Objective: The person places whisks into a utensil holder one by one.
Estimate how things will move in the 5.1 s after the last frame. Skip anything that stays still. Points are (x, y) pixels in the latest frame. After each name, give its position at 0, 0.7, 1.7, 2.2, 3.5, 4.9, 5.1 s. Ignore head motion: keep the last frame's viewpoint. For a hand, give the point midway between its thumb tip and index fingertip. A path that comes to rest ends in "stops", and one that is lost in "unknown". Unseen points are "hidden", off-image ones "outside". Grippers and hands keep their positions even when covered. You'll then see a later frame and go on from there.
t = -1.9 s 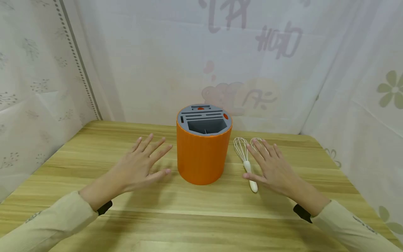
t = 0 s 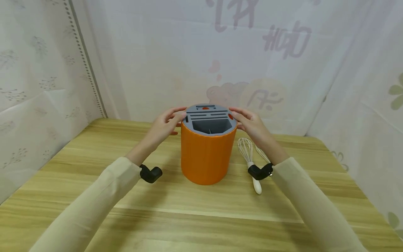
orange utensil holder with gray top: (208, 145) (208, 144) (208, 146) (210, 148) (213, 153) (216, 158) (216, 159)
left hand: (181, 110) (182, 110) (183, 111) (185, 112) (188, 117) (190, 121) (190, 122)
right hand: (226, 110) (225, 111) (227, 113) (229, 115) (235, 120) (240, 127) (241, 128)

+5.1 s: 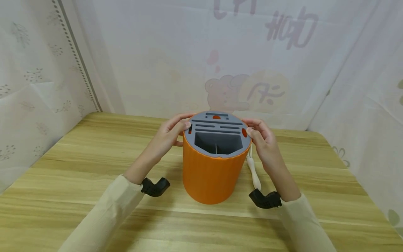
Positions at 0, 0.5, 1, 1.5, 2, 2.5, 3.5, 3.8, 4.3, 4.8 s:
orange utensil holder with gray top: (215, 158) (215, 161) (216, 162) (217, 165) stops
left hand: (187, 119) (188, 121) (188, 123) (189, 125) (189, 125) (189, 125) (185, 132) stops
right hand: (241, 125) (242, 128) (243, 129) (245, 132) (245, 132) (246, 132) (246, 132) (247, 132) (252, 136) (251, 150)

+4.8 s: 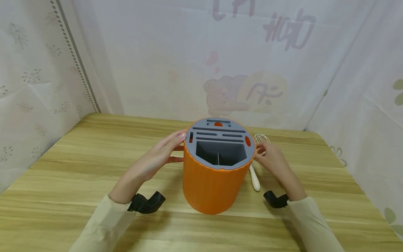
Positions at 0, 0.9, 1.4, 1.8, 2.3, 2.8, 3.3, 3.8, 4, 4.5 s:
white balloon whisk: (251, 166) (252, 168) (252, 168) (253, 167) (254, 165) (258, 148) (264, 136) (277, 126) (286, 123) (290, 124)
right hand: (250, 150) (248, 158) (247, 158) (248, 158) (248, 156) (253, 146) (261, 132) (278, 124) (288, 123) (297, 126)

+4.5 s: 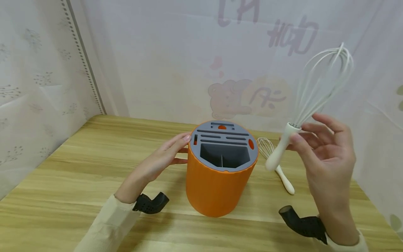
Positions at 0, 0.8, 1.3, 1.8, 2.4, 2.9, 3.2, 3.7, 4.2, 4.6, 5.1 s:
white balloon whisk: (293, 126) (253, 122) (228, 137) (221, 143) (216, 156) stops
right hand: (300, 129) (256, 115) (231, 122) (220, 130) (212, 137) (204, 142) (202, 144) (213, 132) (249, 113) (263, 120) (262, 129)

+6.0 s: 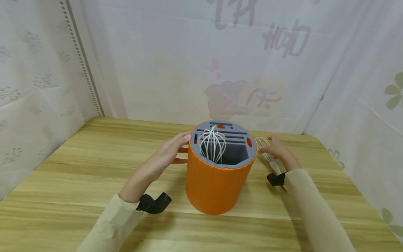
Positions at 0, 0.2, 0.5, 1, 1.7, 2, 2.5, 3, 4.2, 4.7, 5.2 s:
white balloon whisk: (273, 162) (273, 162) (272, 162) (272, 162) (271, 153) (271, 150) (271, 149) (271, 145) hidden hidden (264, 131)
right hand: (259, 144) (260, 146) (257, 151) (257, 151) (259, 139) (260, 134) (262, 128) (266, 122) unknown

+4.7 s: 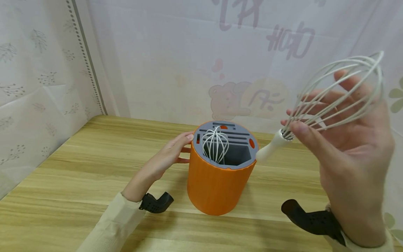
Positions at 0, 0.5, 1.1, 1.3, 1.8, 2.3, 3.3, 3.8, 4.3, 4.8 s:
white balloon whisk: hidden (269, 131) (244, 150) (240, 157) (240, 155) (240, 155) (234, 157) stops

